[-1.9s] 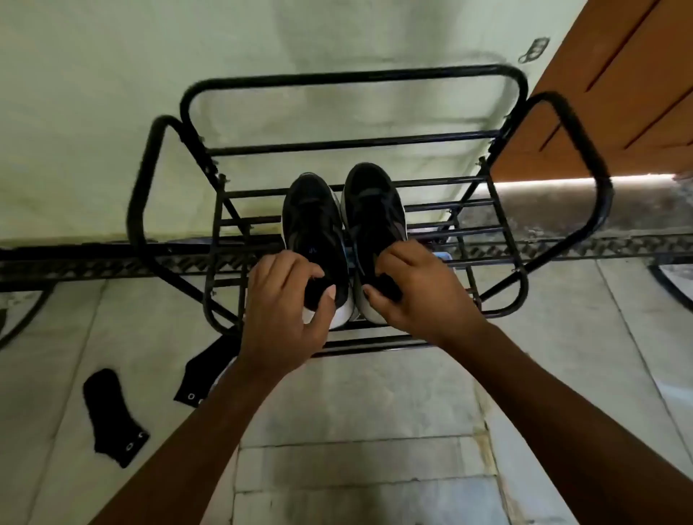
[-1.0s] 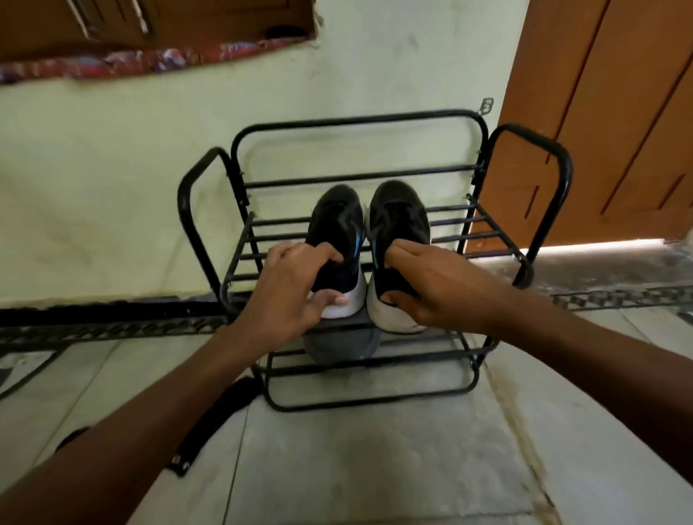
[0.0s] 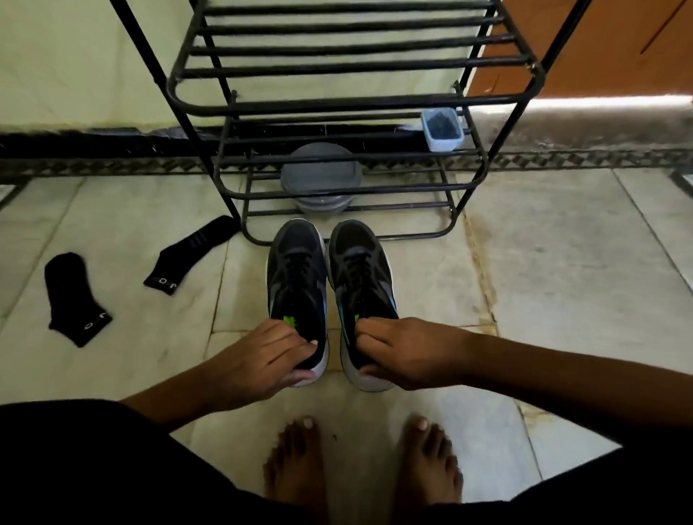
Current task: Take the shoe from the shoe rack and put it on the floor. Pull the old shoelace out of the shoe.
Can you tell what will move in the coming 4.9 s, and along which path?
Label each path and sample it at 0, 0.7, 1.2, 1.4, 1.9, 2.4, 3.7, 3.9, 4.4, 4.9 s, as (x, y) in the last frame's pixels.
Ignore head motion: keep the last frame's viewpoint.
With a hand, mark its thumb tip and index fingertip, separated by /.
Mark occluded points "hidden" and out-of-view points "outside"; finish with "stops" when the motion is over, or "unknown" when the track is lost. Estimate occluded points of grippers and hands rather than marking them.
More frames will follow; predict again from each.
black sneaker with white sole: (297, 298) (309, 302) (311, 311) stops
black shoelace: (360, 275) (356, 281) (356, 289) (357, 288) (384, 271) (376, 287) (365, 279) (369, 277) (379, 280) (376, 281)
black shoelace: (297, 272) (310, 281) stops
left hand: (313, 368)/(309, 339) (318, 327)/(314, 318) (345, 319)/(349, 274) (357, 323)/(348, 279) (364, 327)/(351, 274) (354, 294)/(353, 291) (340, 236)/(343, 232) (353, 232)/(351, 240) (368, 294)/(368, 279) (370, 316)/(372, 260)
right hand: (361, 362)/(367, 349) (352, 333)/(356, 312) (359, 304)/(363, 297) (367, 292)/(366, 291) (428, 220)/(425, 202) (363, 321)/(376, 301) (385, 315)/(387, 310) (383, 314)/(387, 307) (384, 294)/(382, 293) (380, 298)/(378, 291)

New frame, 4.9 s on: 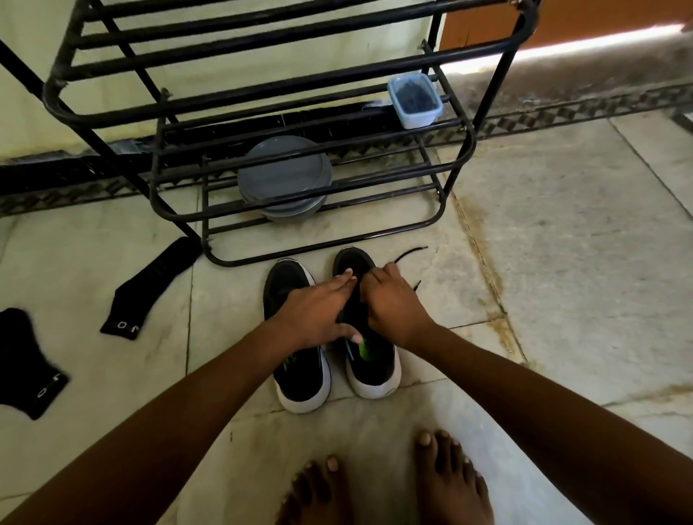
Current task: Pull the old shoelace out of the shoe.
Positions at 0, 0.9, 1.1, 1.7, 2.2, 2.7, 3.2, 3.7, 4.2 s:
black shoelace: (365, 292) (387, 282) (389, 274) (377, 291) (376, 287) (378, 281) (373, 294) (375, 298) (369, 297)
left hand: (363, 336)/(357, 268) (367, 334)/(358, 273) (367, 334)/(356, 272) (362, 303)/(354, 302) (362, 300)/(353, 304) (362, 267)/(363, 282) (360, 307)/(331, 326) (362, 338)/(349, 275) (368, 334)/(358, 275)
right hand: (372, 311)/(368, 303) (409, 238)/(418, 239) (417, 232)/(436, 242) (377, 327)/(380, 312) (382, 321)/(383, 313) (383, 320)/(379, 298) (372, 319)/(383, 303) (390, 291)/(387, 294) (365, 293)/(370, 293)

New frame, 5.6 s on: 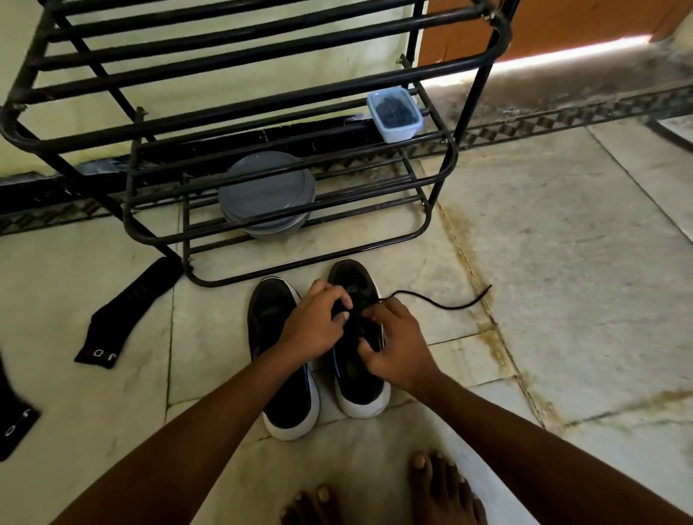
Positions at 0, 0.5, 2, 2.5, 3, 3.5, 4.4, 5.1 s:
black shoelace: (374, 305) (373, 304) (365, 317) (364, 320) (361, 315) (376, 301) (379, 310) (391, 294)
left hand: (347, 315)/(349, 309) (353, 313)/(351, 315) (367, 339)/(352, 354) (348, 347)/(346, 278) (355, 348)/(346, 281) (355, 349)/(350, 286) (351, 299)/(349, 287) (348, 292)/(347, 277)
right hand: (361, 340)/(364, 322) (373, 338)/(371, 329) (369, 282)/(369, 291) (360, 303)/(369, 300) (364, 301)/(363, 296) (384, 243)/(393, 237) (399, 305)/(410, 287) (377, 340)/(372, 307)

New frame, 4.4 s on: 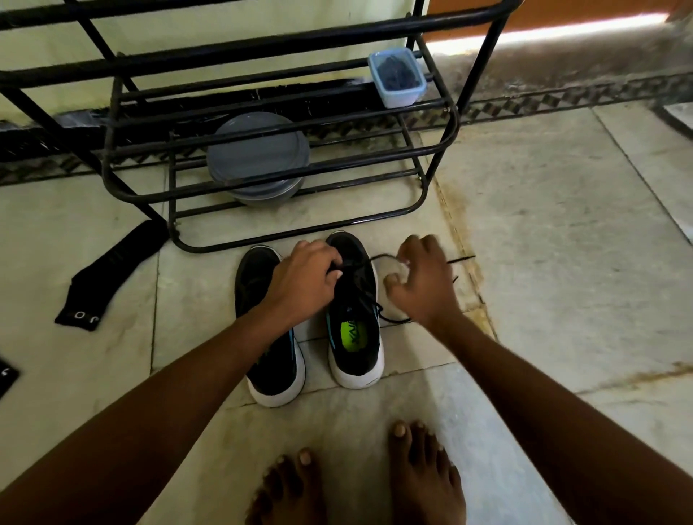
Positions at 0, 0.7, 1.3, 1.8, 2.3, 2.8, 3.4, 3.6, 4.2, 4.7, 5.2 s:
black shoelace: (369, 284) (382, 268) (360, 270) (352, 271) (349, 268) (345, 276) (345, 276) (345, 278) (347, 268) (366, 270) (377, 256)
left hand: (342, 271)/(340, 259) (339, 265)/(339, 249) (304, 228)/(301, 235) (275, 262)/(275, 264) (273, 277)/(261, 282) (332, 281)/(323, 276) (334, 278)/(335, 264) (338, 283)/(337, 268) (335, 285)/(333, 278) stops
right hand: (390, 279)/(402, 262) (365, 314)/(362, 281) (364, 316)/(366, 281) (361, 317)/(361, 283) (355, 307)/(360, 286) (364, 275)/(354, 273) (350, 273)/(351, 264) (350, 273)/(346, 268) (355, 259)/(351, 249) (370, 264)/(371, 247) (380, 227)/(387, 234)

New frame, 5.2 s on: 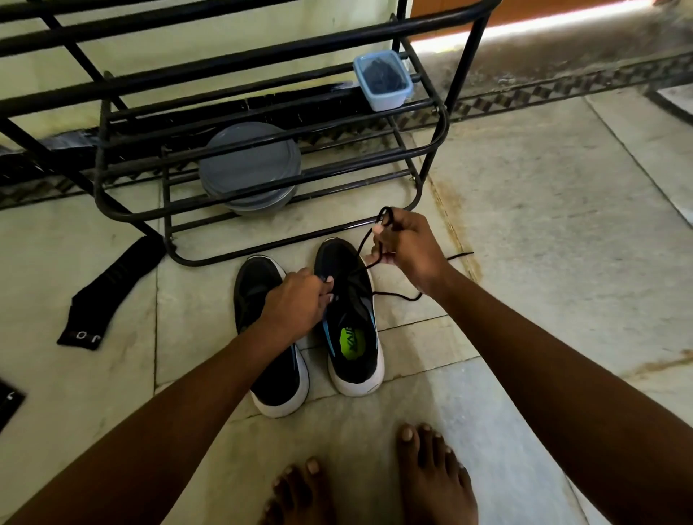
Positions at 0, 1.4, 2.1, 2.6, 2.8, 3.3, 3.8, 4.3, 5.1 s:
black shoelace: (372, 260) (371, 273) (365, 278) (353, 274) (349, 274) (325, 255) (338, 274) (342, 275) (333, 253)
left hand: (333, 292)/(333, 283) (335, 258)/(331, 252) (327, 275)/(321, 273) (315, 255)/(310, 256) (319, 249)/(305, 254) (323, 241)/(309, 247) (327, 250)/(317, 252) (332, 268)/(315, 266) (341, 237)/(337, 256)
right hand: (374, 230)/(382, 237) (349, 309)/(354, 300) (348, 312)/(354, 304) stops

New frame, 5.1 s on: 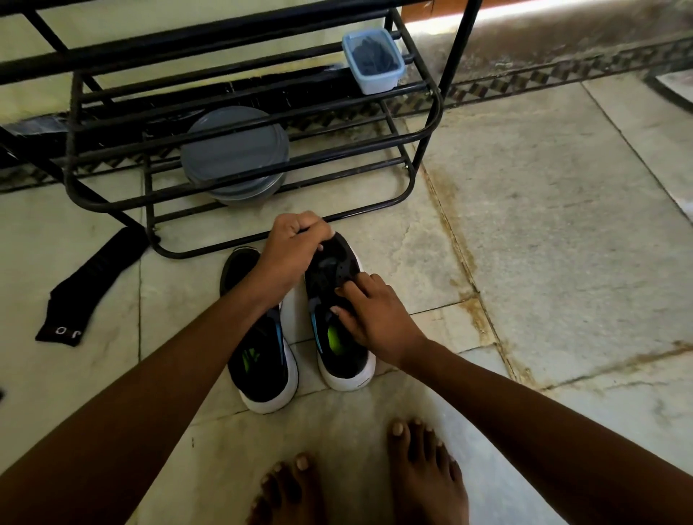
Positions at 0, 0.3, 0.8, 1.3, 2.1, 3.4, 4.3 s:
black shoelace: (322, 245) (385, 256) (439, 284) (445, 276) (456, 273) stops
black shoelace: hidden (249, 302) (249, 302) (249, 302) (249, 302) (251, 306) (264, 301)
left hand: (330, 228)/(326, 247) (387, 250)/(385, 269) (433, 272)/(422, 246) (429, 298)/(437, 279) (338, 281)/(346, 262) (229, 335)/(231, 313) (242, 320)/(233, 321)
right hand: (333, 306)/(342, 296) (401, 291)/(394, 294) (459, 299)/(456, 291) (451, 292)/(455, 285) (392, 271)/(394, 261) (244, 306)/(242, 311) (271, 319)/(276, 297)

